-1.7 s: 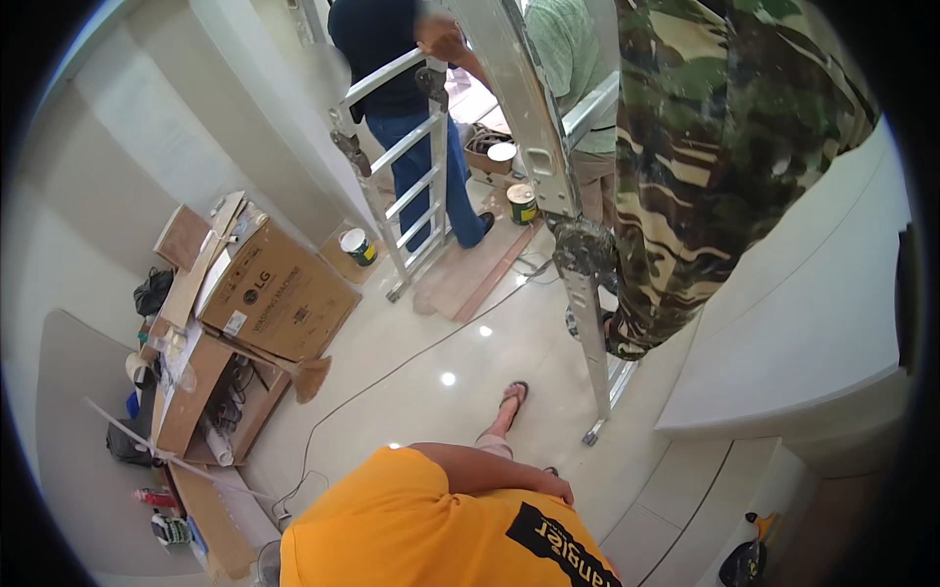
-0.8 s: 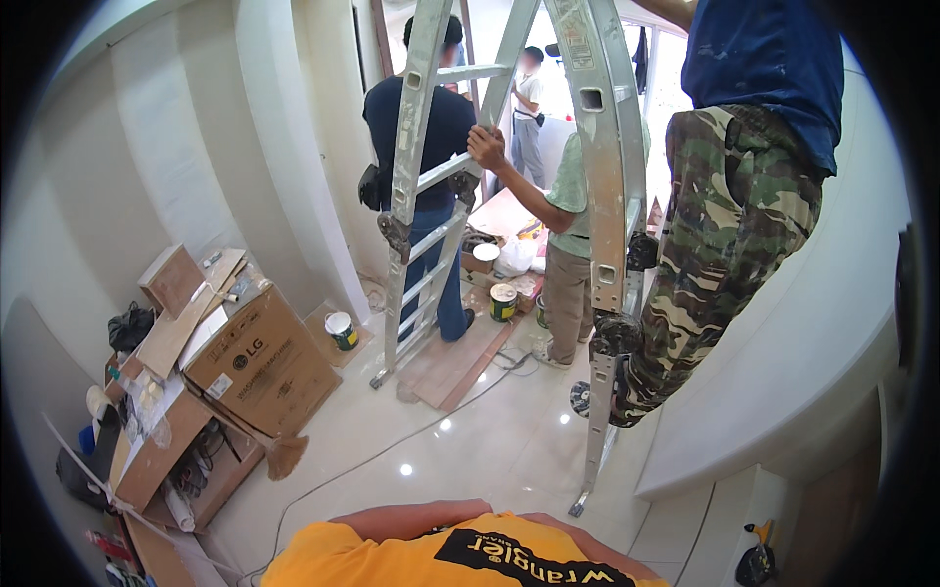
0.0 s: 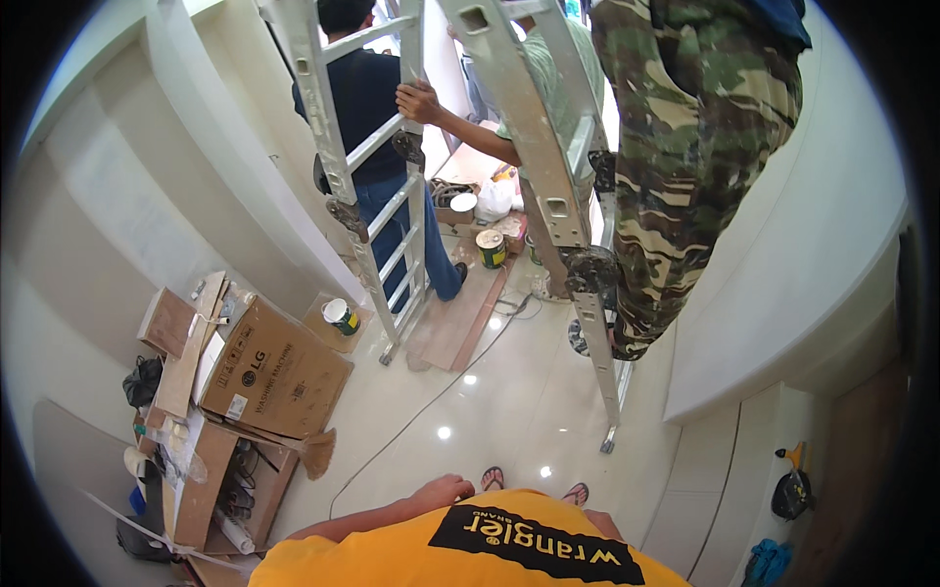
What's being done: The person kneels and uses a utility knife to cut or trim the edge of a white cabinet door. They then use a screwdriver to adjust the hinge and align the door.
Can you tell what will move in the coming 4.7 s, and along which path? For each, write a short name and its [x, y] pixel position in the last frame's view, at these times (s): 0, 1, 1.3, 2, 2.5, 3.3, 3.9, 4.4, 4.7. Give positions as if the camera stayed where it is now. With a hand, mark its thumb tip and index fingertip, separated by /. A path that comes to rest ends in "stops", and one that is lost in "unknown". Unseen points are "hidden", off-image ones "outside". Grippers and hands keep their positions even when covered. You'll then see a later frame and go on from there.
left hand: [467, 504]/[475, 491] [454, 575]/[453, 572] [439, 582]/[434, 580] [505, 510]/[506, 507] [544, 501]/[544, 497] [519, 456]/[518, 469] [507, 409]/[505, 417] [580, 499]/[577, 494] [601, 511]/[587, 508]
right hand: [573, 528]/[571, 519] outside/[606, 583] outside [611, 542]/[607, 536] [632, 528]/[629, 525] [664, 516]/[656, 524] [692, 542]/[682, 551] [797, 490]/[802, 501] [806, 503]/[808, 498]

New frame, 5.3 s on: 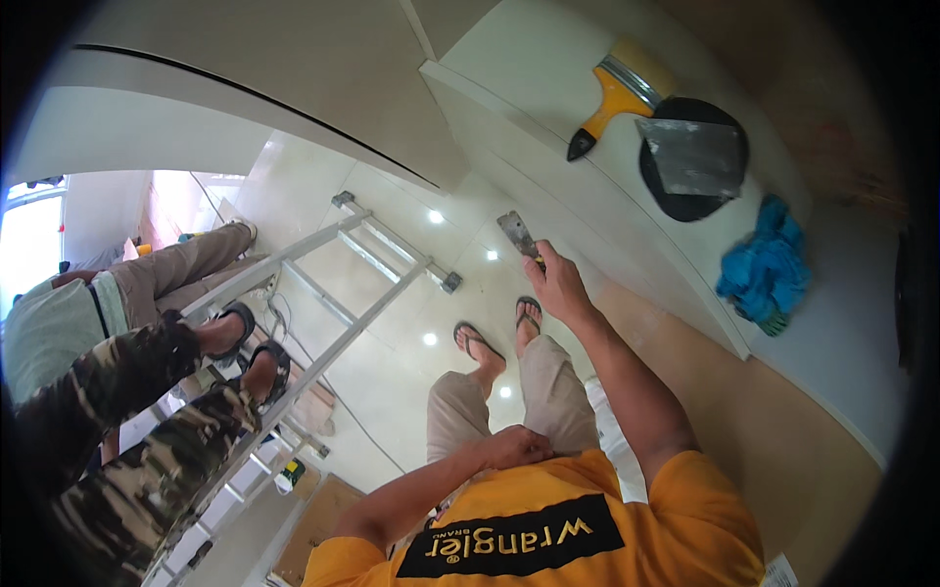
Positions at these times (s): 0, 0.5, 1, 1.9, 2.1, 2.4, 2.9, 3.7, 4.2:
putty knife with yellow and black handle: [530, 248] [478, 153] [469, 151] [476, 153] [473, 149] [463, 141] [464, 155] [462, 144] [454, 153]
left hand: [542, 452]/[544, 451] [464, 210]/[459, 190] [464, 154]/[451, 130] [453, 165]/[442, 142] [457, 156]/[444, 135] [456, 147]/[449, 128] [447, 159]/[441, 139] stops
right hand: [525, 261]/[533, 253] [479, 164]/[484, 159] [474, 159]/[477, 156] [480, 166]/[483, 158] [477, 159]/[478, 152] [469, 151]/[470, 144] [468, 162]/[465, 156] [463, 159]/[466, 151] [464, 163]/[458, 155]

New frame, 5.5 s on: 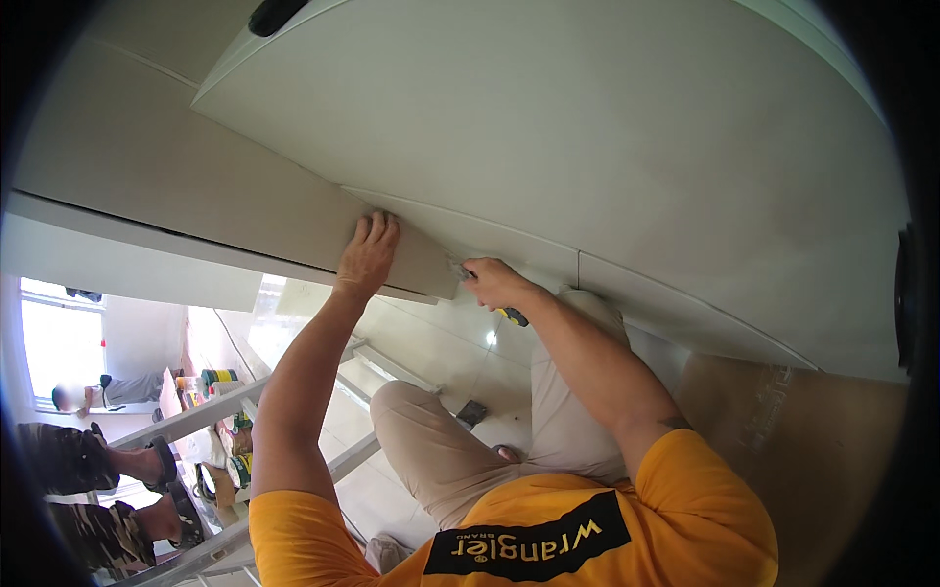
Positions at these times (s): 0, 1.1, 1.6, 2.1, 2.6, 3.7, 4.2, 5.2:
putty knife with yellow and black handle: [476, 283] [462, 286] [466, 285] [466, 283] [462, 285] [450, 343] [466, 345] [470, 344]
left hand: [388, 249]/[392, 221] [378, 233]/[378, 220] [373, 243]/[379, 215] [374, 242]/[380, 216] [370, 241]/[376, 211] [423, 334]/[429, 337] [445, 331]/[453, 337] [451, 331]/[460, 333]
right hand: [468, 282]/[470, 285] [460, 292]/[462, 293] [465, 291]/[467, 293] [467, 290]/[468, 291] [461, 291]/[460, 290] [391, 251]/[398, 215] [397, 225]/[401, 207] [410, 224]/[414, 213]

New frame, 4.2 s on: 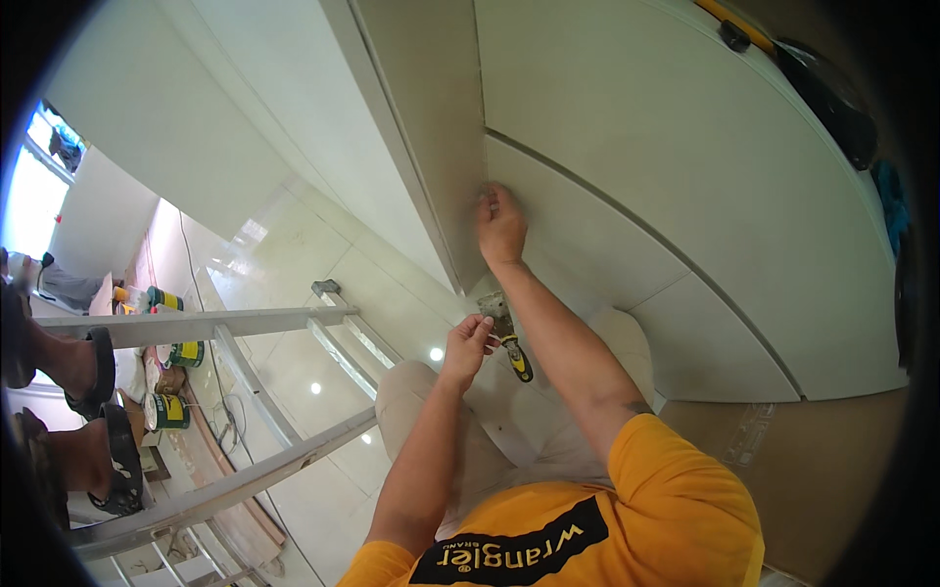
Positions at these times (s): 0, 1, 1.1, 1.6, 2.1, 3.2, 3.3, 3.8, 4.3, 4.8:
putty knife with yellow and black handle: [507, 336] [512, 336] [513, 337] [512, 336] [513, 340] [509, 349] [508, 349] [509, 344] [482, 335] [458, 232]
left hand: [490, 317]/[494, 325] [498, 318]/[502, 324] [499, 318]/[502, 326] [498, 318]/[501, 324] [501, 321]/[504, 327] [502, 328]/[504, 333] [502, 328]/[505, 333] [502, 325]/[503, 327] [470, 310]/[475, 315] [466, 236]/[460, 247]
right hand: [483, 198]/[491, 183] [497, 201]/[502, 194] [493, 198]/[498, 190] [490, 193]/[494, 192] [489, 190]/[492, 186] [498, 198]/[502, 196] [498, 198]/[502, 197] [489, 191]/[494, 189] [493, 196]/[497, 197] [500, 262]/[501, 261]

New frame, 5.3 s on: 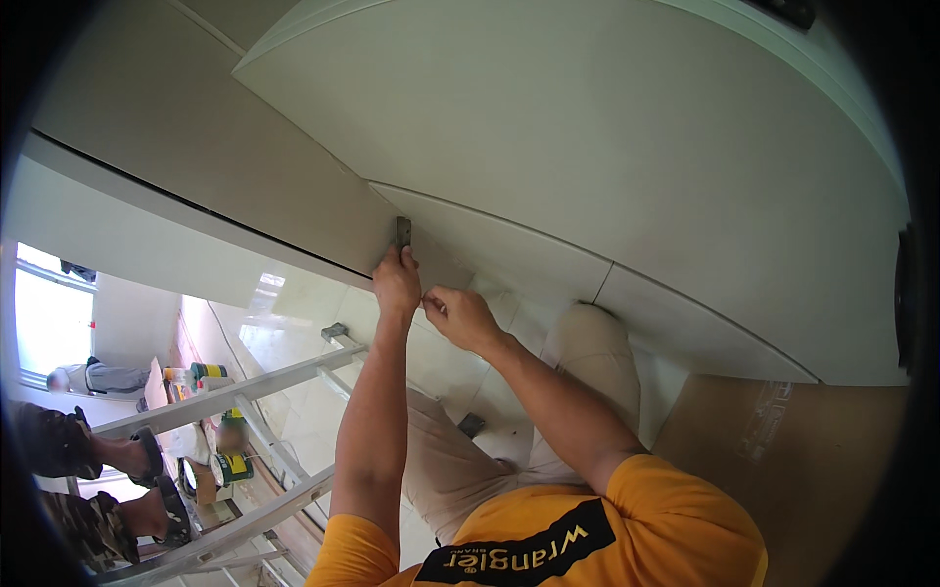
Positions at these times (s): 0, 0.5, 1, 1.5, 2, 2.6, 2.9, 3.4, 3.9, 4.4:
putty knife with yellow and black handle: [402, 248] [392, 259] [398, 249] [396, 253] [399, 250] [430, 278] [411, 261] [410, 260] [422, 273] [412, 259]
right hand: [428, 305]/[430, 304] [431, 280]/[435, 275] [424, 304]/[428, 300] [424, 310]/[428, 306] [421, 315]/[426, 308] [430, 297]/[428, 288] [413, 279]/[417, 268] [408, 277]/[412, 269] [417, 285]/[418, 290] [410, 278]/[416, 270]

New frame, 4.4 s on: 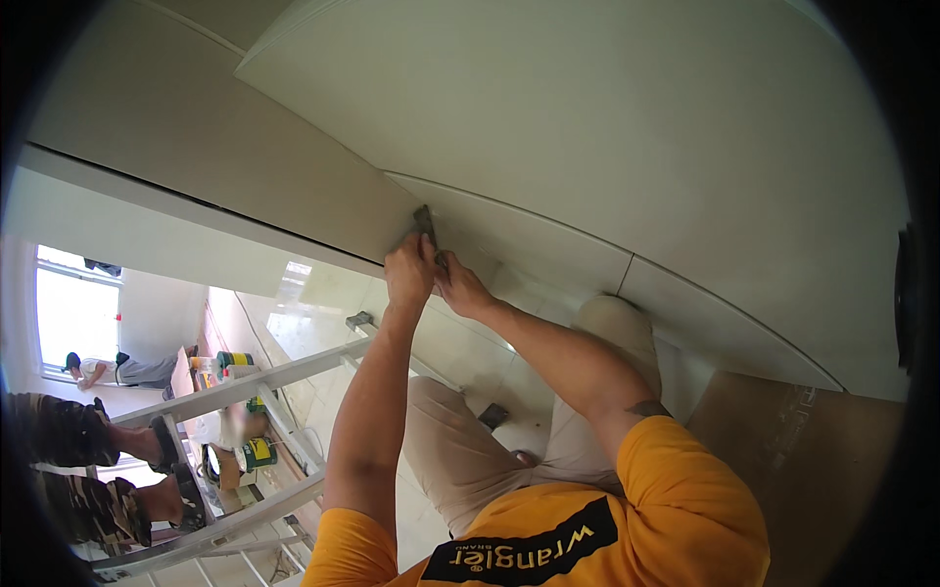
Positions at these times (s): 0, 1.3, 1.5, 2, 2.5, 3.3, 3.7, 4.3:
putty knife with yellow and black handle: [433, 248] [509, 280] [509, 281] [512, 280] [444, 252] [446, 243] [498, 284] [500, 285]
left hand: [426, 236]/[422, 247] [452, 228]/[458, 230] [480, 266]/[486, 269] [443, 350]/[434, 356] [405, 416]/[401, 404] [422, 408]/[419, 390] [418, 411]/[413, 391] [440, 399]/[428, 378]
right hand: [431, 267]/[437, 259] [509, 295]/[526, 297] [508, 297]/[524, 294] [512, 297]/[519, 276] [440, 269]/[449, 241] [441, 262]/[453, 233] [489, 296]/[498, 276] [495, 297]/[504, 280]

